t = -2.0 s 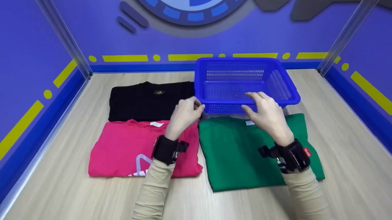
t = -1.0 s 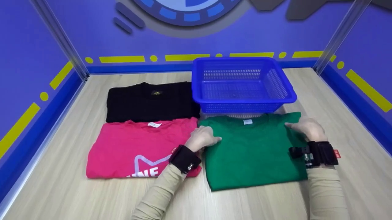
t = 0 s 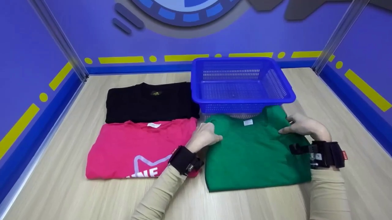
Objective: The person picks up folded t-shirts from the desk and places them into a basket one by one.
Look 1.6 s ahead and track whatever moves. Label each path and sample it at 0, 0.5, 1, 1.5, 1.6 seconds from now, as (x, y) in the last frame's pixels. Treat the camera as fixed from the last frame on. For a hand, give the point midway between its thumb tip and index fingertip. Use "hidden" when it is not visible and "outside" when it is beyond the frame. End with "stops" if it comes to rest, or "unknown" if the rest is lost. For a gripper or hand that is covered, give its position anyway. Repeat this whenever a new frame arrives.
green t-shirt: (254, 149) (257, 134) (254, 117) (257, 98) (258, 89)
left hand: (218, 138) (216, 126) (209, 113) (209, 93) (209, 84)
right hand: (285, 132) (294, 124) (296, 112) (300, 93) (301, 83)

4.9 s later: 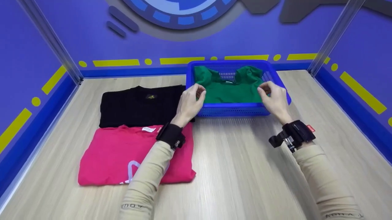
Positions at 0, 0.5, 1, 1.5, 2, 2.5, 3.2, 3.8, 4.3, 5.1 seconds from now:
pink t-shirt with star print: (137, 155) (137, 155) (137, 155) (137, 155) (141, 154) (145, 158) (148, 158) (161, 132) (185, 115) (213, 106)
left hand: (207, 94) (190, 112) (146, 122) (107, 137) (108, 144) (116, 146) (117, 136) (129, 123) (146, 111) (173, 104)
right hand: (260, 90) (247, 109) (217, 126) (200, 137) (191, 141) (183, 149) (180, 147) (198, 123) (227, 108) (258, 102)

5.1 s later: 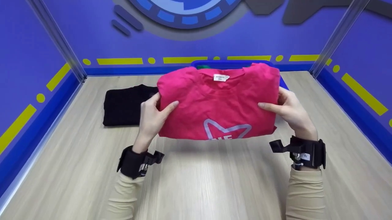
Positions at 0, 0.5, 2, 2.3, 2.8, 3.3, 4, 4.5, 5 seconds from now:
pink t-shirt with star print: (218, 104) (231, 97) (241, 78) (240, 81) (237, 82) (234, 86) stops
left hand: (177, 101) (188, 94) (206, 77) (207, 81) (204, 82) (203, 84) (207, 105) (202, 117) (186, 120)
right hand: (261, 101) (275, 94) (277, 75) (275, 81) (273, 84) (274, 84) (267, 96) (251, 107) (209, 125)

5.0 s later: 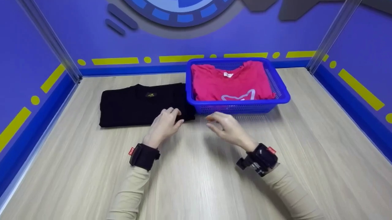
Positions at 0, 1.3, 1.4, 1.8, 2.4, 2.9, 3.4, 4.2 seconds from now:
black t-shirt: (146, 105) (148, 116) (147, 118) (148, 118) (148, 122) (147, 128) (148, 128) (150, 132)
left hand: (183, 120) (174, 138) (174, 136) (164, 127) (163, 132) (159, 133) (157, 134) (113, 124)
right hand: (206, 124) (192, 139) (191, 140) (189, 131) (189, 139) (188, 139) (188, 141) (204, 132)

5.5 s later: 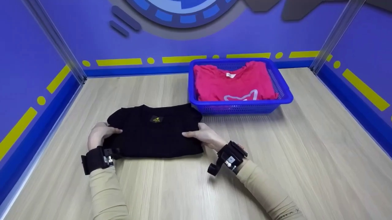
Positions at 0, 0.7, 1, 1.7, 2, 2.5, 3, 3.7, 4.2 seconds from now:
black t-shirt: (154, 132) (155, 131) (153, 125) (165, 94) (179, 86) (199, 82) (221, 76) (245, 63) (241, 73)
left hand: (119, 132) (120, 127) (114, 121) (122, 101) (135, 93) (155, 92) (176, 87) (204, 70) (208, 79)
right hand: (187, 134) (187, 131) (187, 126) (210, 101) (225, 94) (243, 89) (265, 85) (286, 73) (277, 82)

